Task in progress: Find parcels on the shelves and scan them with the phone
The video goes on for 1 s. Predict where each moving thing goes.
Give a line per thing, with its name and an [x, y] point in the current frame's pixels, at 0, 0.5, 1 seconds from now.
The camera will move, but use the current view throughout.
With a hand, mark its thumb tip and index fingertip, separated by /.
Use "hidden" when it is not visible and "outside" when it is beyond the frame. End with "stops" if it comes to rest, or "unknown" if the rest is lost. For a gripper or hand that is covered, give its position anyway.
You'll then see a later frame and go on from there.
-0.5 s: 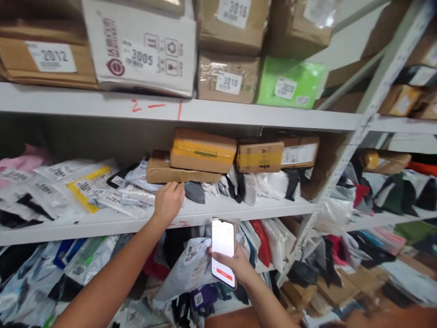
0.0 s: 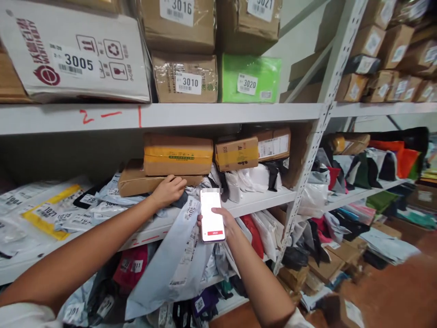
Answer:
smartphone: [212, 214] [203, 223] [206, 211]
flat pale blue-grey mailer bag: [172, 260] [166, 257] [161, 250]
right hand: [210, 211]/[203, 209] [199, 227]/[196, 215] [205, 212]/[198, 204]

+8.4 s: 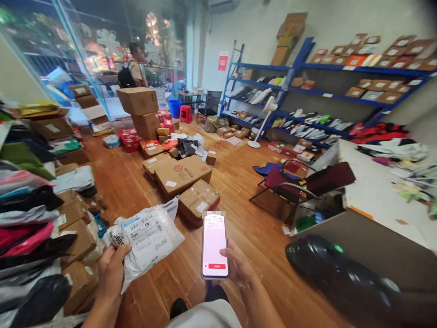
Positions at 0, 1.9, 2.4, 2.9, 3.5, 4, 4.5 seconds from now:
smartphone: [215, 245] [282, 148] [286, 140] [273, 133] [266, 121] [256, 115] [245, 106]
flat pale blue-grey mailer bag: [171, 209] [270, 131] [273, 127] [265, 120] [259, 107] [253, 102] [240, 100]
small white labelled mailer bag: [145, 240] [262, 133] [266, 128] [260, 122] [254, 110] [245, 100] [232, 97]
left hand: [131, 241]/[126, 243] [260, 129]/[257, 130] [265, 125]/[262, 127] [258, 119]/[255, 121] [252, 108]/[251, 109] [244, 99]/[244, 98] [231, 96]/[230, 95]
right hand: [218, 252]/[213, 231] [286, 143]/[283, 146] [288, 134]/[285, 139] [275, 128]/[271, 132] [268, 118]/[264, 119] [256, 113]/[254, 114] [246, 103]/[242, 106]

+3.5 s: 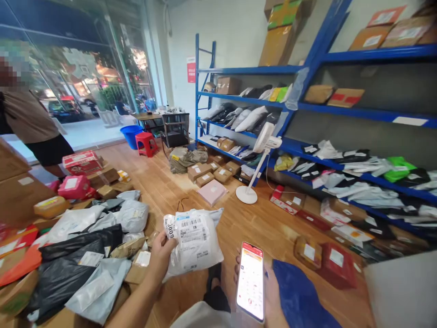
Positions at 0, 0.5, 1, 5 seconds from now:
smartphone: [251, 282] [227, 193] [204, 159] [137, 114]
flat pale blue-grey mailer bag: [215, 218] [213, 164] [193, 145] hidden
small white labelled mailer bag: [191, 241] [186, 161] [167, 145] hidden
left hand: [177, 239]/[180, 230] [183, 161]/[182, 158] [164, 143]/[163, 140] [134, 114]/[137, 116]
right hand: [258, 260]/[244, 254] [229, 184]/[224, 187] [207, 152]/[200, 157] [136, 109]/[137, 112]

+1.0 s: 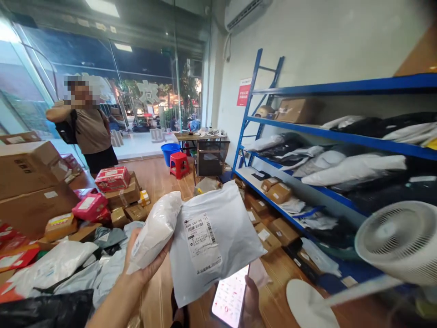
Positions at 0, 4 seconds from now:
smartphone: [230, 294] [172, 135]
left hand: [149, 226]/[152, 216] [169, 136]/[173, 137]
right hand: [241, 274]/[222, 272] [173, 131]/[174, 133]

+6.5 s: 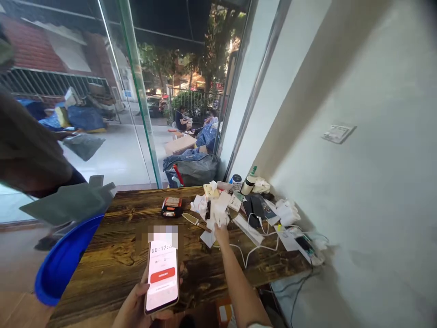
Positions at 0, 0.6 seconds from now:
smartphone: [163, 272] [181, 229]
left hand: [156, 279]/[157, 257] [171, 230]/[189, 226]

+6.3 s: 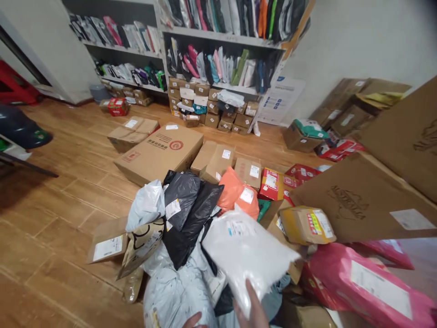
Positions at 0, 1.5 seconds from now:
black plastic mailer bag: [193, 223] [267, 295]
right hand: [241, 274]/[238, 273] [340, 325]/[330, 315]

